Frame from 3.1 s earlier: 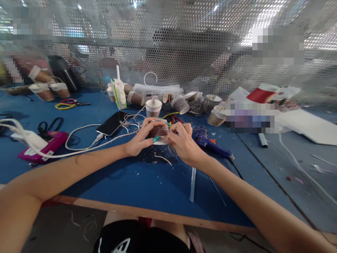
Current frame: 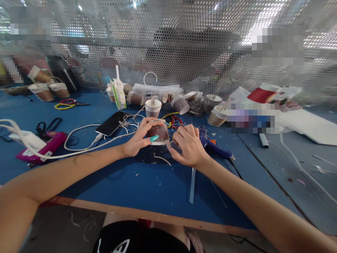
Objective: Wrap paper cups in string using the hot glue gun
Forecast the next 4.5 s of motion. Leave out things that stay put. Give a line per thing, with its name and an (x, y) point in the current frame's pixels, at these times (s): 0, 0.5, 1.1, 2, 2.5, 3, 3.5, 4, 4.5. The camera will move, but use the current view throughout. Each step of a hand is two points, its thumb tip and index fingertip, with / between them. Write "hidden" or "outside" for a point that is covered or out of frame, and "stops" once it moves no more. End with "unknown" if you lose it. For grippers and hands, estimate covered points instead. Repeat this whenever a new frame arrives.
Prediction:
string-wrapped paper cup: (159, 134) (157, 134) (154, 125) (156, 129) (160, 130) (164, 131) (157, 123) stops
blue hot glue gun: (209, 145) (209, 145) (209, 145) (209, 145) (209, 145) (209, 145) (205, 141) (210, 131) (193, 147)
left hand: (154, 139)/(165, 125) (163, 147)/(161, 125) (160, 138)/(149, 111) (162, 144)/(151, 116) (163, 148)/(156, 115) (161, 145)/(159, 116) (157, 135)/(150, 110) (158, 136)/(150, 111) (159, 138)/(152, 112)
right hand: (167, 145)/(173, 144) (177, 146)/(179, 147) (181, 134)/(180, 127) (164, 145)/(171, 128) (169, 141)/(171, 124) (171, 141)/(170, 122) (215, 153)/(213, 144) (204, 134)/(207, 136) (181, 148)/(185, 155)

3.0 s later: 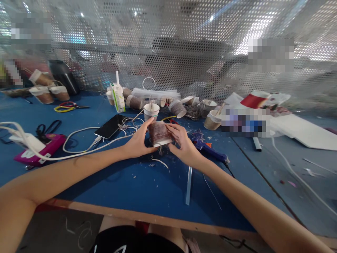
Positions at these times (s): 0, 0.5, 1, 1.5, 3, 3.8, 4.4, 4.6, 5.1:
string-wrapped paper cup: (161, 134) (155, 126) (153, 126) (153, 128) (155, 127) (156, 127) (156, 126) (156, 127) (161, 134)
blue hot glue gun: (203, 146) (200, 144) (204, 134) (188, 149) (192, 149) (193, 140) (191, 146) stops
left hand: (159, 148)/(156, 119) (154, 138)/(148, 114) (155, 139)/(148, 114) (157, 141)/(150, 116) (155, 140)/(149, 116) (158, 140)/(148, 115) (157, 141)/(145, 113) (158, 144)/(147, 114) (159, 147)/(158, 121)
right hand: (167, 143)/(167, 125) (210, 155)/(208, 147) (199, 137)/(202, 139) (177, 151)/(181, 157) (186, 151)/(193, 155) (190, 145)/(197, 147) (193, 139)/(198, 138) (173, 155)/(179, 154) (188, 145)/(188, 148)

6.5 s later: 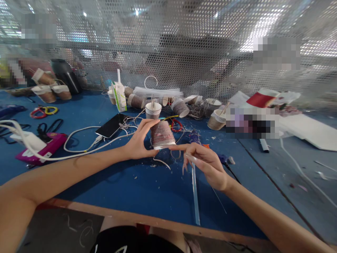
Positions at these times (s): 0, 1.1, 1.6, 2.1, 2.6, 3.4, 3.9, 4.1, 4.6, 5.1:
string-wrapped paper cup: (162, 135) (166, 137) (167, 143) (163, 132) (163, 131) (163, 131) (168, 137) (169, 142) (166, 138) (158, 126)
blue hot glue gun: (204, 149) (204, 149) (204, 149) (204, 149) (204, 149) (204, 149) (204, 149) (204, 149) (204, 149) (198, 145)
left hand: (161, 149)/(163, 120) (158, 156)/(160, 122) (161, 159)/(166, 125) (161, 146)/(157, 120) (161, 145)/(157, 119) (159, 146)/(158, 120) (162, 154)/(162, 122) (162, 159)/(165, 125) (164, 153)/(162, 121) (160, 141)/(149, 114)
right hand: (189, 157)/(189, 164) (184, 158)/(194, 129) (176, 156)/(179, 130) (190, 167)/(199, 166) (196, 164)/(204, 165) (202, 148)/(204, 157) (184, 158)/(197, 140) (179, 156)/(190, 148) (182, 159)/(192, 132) (205, 152)/(206, 146)

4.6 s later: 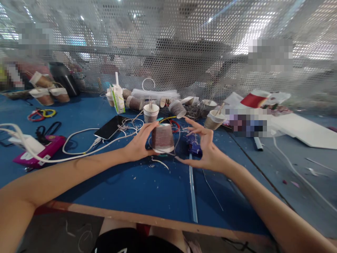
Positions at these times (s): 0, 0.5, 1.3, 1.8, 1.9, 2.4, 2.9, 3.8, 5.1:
string-wrapped paper cup: (163, 138) (156, 127) (156, 130) (156, 130) (156, 130) (155, 129) (155, 128) (157, 129) (161, 134)
blue hot glue gun: (195, 146) (195, 145) (190, 153) (188, 154) (188, 153) (194, 151) (198, 147) (200, 142) (200, 142)
left hand: (162, 153)/(159, 122) (158, 142)/(146, 115) (157, 142)/(151, 117) (158, 142)/(152, 117) (158, 142)/(152, 117) (157, 141)/(150, 117) (156, 140)/(149, 117) (158, 142)/(149, 117) (159, 148)/(156, 122)
right hand: (179, 158)/(188, 132) (202, 152)/(202, 146) (183, 154)/(187, 160) (183, 155)/(189, 161) (183, 155)/(191, 161) (188, 154)/(196, 158) (191, 150)/(198, 155) (205, 136)/(203, 138) (206, 130)/(202, 144)

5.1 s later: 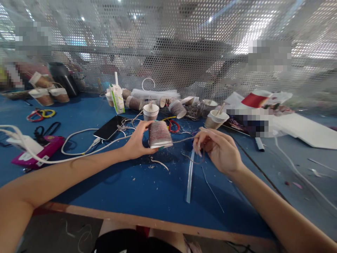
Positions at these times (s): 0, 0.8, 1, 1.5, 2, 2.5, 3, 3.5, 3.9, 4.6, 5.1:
string-wrapped paper cup: (160, 134) (160, 136) (160, 136) (159, 136) (158, 137) (160, 134) (161, 136) (165, 144) (166, 142) (145, 118) (152, 128)
left hand: (158, 149)/(156, 122) (157, 149)/(158, 123) (158, 149)/(158, 123) (158, 148)/(158, 123) (160, 149)/(159, 124) (158, 148)/(155, 122) (158, 154)/(153, 123) (159, 166)/(162, 127) (162, 157)/(162, 125) (148, 133)/(132, 110) (151, 138)/(149, 116)
right hand: (206, 130)/(202, 144) (186, 158)/(189, 165) (184, 156)/(190, 165) (192, 138)/(196, 155) (178, 161)/(183, 167) (195, 140)/(202, 158) (199, 133)/(201, 140) (174, 158)/(190, 149) (176, 154)/(187, 149) (196, 134)/(204, 129) (193, 152)/(204, 149)

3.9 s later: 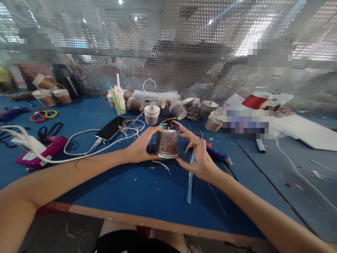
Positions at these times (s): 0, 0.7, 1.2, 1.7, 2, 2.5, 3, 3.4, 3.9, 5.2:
string-wrapped paper cup: (167, 143) (147, 119) (154, 129) stops
blue hot glue gun: (209, 150) (209, 150) (200, 145) (200, 147) (200, 148) (201, 138) (192, 151) (191, 151) (192, 151) (201, 147)
left hand: (163, 158)/(164, 126) (149, 134)/(134, 112) (152, 139)/(150, 117) (154, 139)/(150, 117) (155, 139)/(150, 117) (156, 139)/(150, 118) (157, 141)/(152, 119) (158, 142)/(152, 119) (158, 142)/(153, 119) (156, 141)/(150, 118)
right hand: (177, 155)/(188, 150) (197, 135)/(205, 131) (194, 153)/(205, 151) unknown

